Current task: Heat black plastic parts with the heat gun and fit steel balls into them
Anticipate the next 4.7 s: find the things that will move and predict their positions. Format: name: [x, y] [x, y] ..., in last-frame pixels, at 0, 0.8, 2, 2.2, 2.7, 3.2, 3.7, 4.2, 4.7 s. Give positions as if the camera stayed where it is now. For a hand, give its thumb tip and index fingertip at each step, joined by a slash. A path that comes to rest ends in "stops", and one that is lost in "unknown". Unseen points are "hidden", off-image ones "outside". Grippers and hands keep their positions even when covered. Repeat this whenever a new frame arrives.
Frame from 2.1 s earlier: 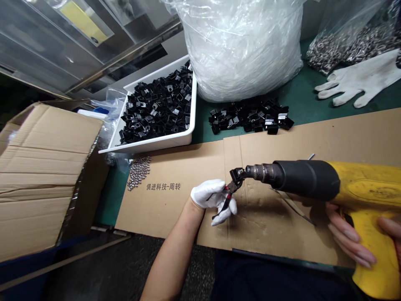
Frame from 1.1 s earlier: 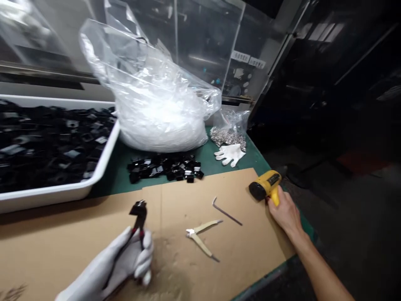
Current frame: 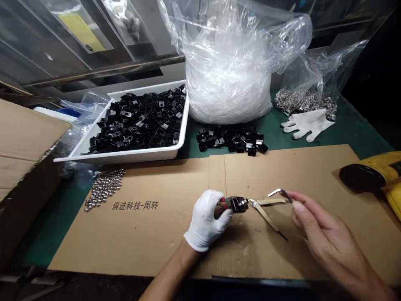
red and black pliers: [223, 204] [228, 207] [216, 205] [214, 205] [212, 204] [213, 206] [213, 206] [216, 208] [220, 217]
black plastic clip: [239, 204] [245, 211] [223, 194] [221, 193] [217, 189] [221, 192] [225, 196] [230, 197] [235, 209]
metal hex key: [281, 192] [270, 209] [246, 196] [244, 195] [237, 192] [241, 195] [249, 193] [255, 191] [261, 198]
small steel ball insert: [246, 201] [253, 208] [230, 191] [228, 189] [223, 184] [227, 187] [231, 192] [236, 192] [242, 206]
left hand: [230, 208]/[225, 205] [231, 211]/[228, 206] [222, 203]/[223, 202] [220, 202]/[222, 201] [217, 201]/[219, 206] [218, 203]/[220, 204] [217, 207]/[216, 217] [221, 211]/[217, 220] [226, 220]/[219, 231]

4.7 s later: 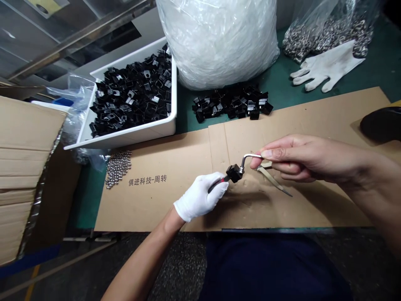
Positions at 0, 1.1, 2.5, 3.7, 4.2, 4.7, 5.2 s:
red and black pliers: [220, 181] [222, 180] [212, 174] [223, 176] [224, 178] [222, 180] [221, 182]
black plastic clip: [234, 173] [224, 168] hidden hidden hidden hidden hidden
metal hex key: [258, 156] [248, 168] [233, 172] [272, 164] [263, 172] [243, 176] [242, 173]
small steel ball insert: [241, 170] [235, 162] [228, 165] [234, 170] [235, 171] [236, 171] [234, 174]
left hand: [226, 183]/[221, 194] [227, 182]/[227, 196] [205, 184]/[204, 179] [220, 185]/[209, 184] [215, 187]/[210, 185] [213, 191]/[211, 182] [213, 192]/[211, 182]
right hand: [263, 153]/[251, 167] [253, 166]/[245, 172] [238, 174]/[237, 176] [275, 174]/[272, 169] [266, 180]/[263, 179] [246, 178]/[243, 182] [247, 175]/[244, 178]

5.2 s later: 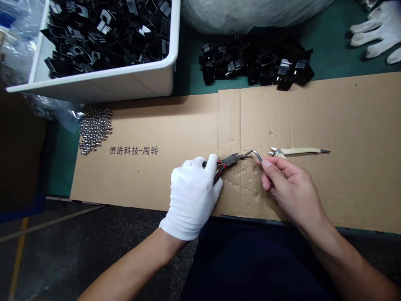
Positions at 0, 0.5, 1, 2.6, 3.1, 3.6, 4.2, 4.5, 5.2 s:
yellow heat gun: outside outside outside outside hidden hidden [363, 168] stops
red and black pliers: [225, 164] [226, 164] [225, 164] [226, 156] [238, 146] [238, 141] stops
metal hex key: [259, 157] [255, 156] [261, 154] [325, 127] stops
small steel ball insert: [242, 156] [242, 155] [243, 156] [238, 136] [252, 127] [251, 121] stops
left hand: [213, 174]/[213, 163] [214, 173]/[214, 159] [214, 174]/[216, 162] [231, 166]/[231, 174] [241, 155]/[238, 168] [241, 147]/[236, 155] [241, 148]/[235, 153] stops

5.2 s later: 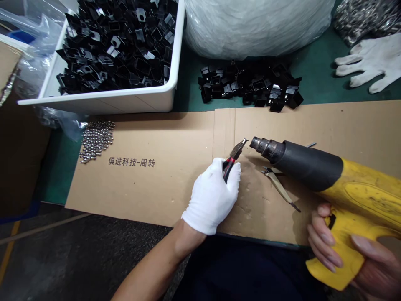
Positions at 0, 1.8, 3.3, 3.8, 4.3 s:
red and black pliers: [232, 160] hidden [224, 193] [229, 192] [230, 194]
cream-handled cutters: [277, 181] [277, 181] [249, 185] [249, 184] [247, 182]
small steel ball insert: [245, 140] hidden [232, 176] [236, 176] [236, 176]
right hand: [354, 234]/[325, 216] outside [254, 194]/[249, 198] [253, 188]/[250, 196] [250, 183]/[263, 202]

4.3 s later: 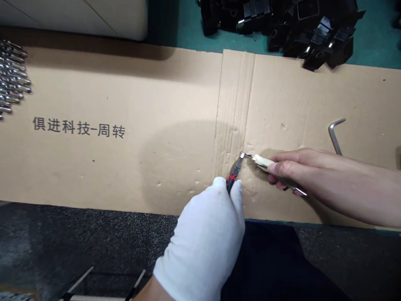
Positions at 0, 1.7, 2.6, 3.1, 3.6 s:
cream-handled cutters: [266, 165] [260, 159] [268, 151] [260, 157] [260, 156]
left hand: [231, 188]/[224, 200] [235, 190]/[229, 195] [225, 189]/[229, 194] [229, 179]/[227, 195] unknown
right hand: [269, 166]/[281, 188] [258, 167]/[283, 189] [266, 158]/[268, 163] [265, 166]/[265, 149] [263, 163]/[267, 155]

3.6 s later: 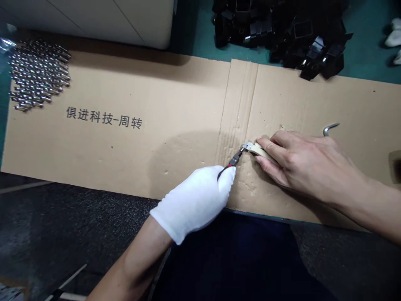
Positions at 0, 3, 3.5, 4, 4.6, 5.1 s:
red and black pliers: hidden outside outside [135, 104] [293, 16] [287, 23]
cream-handled cutters: [259, 150] hidden hidden [267, 133] [296, 133] [300, 136]

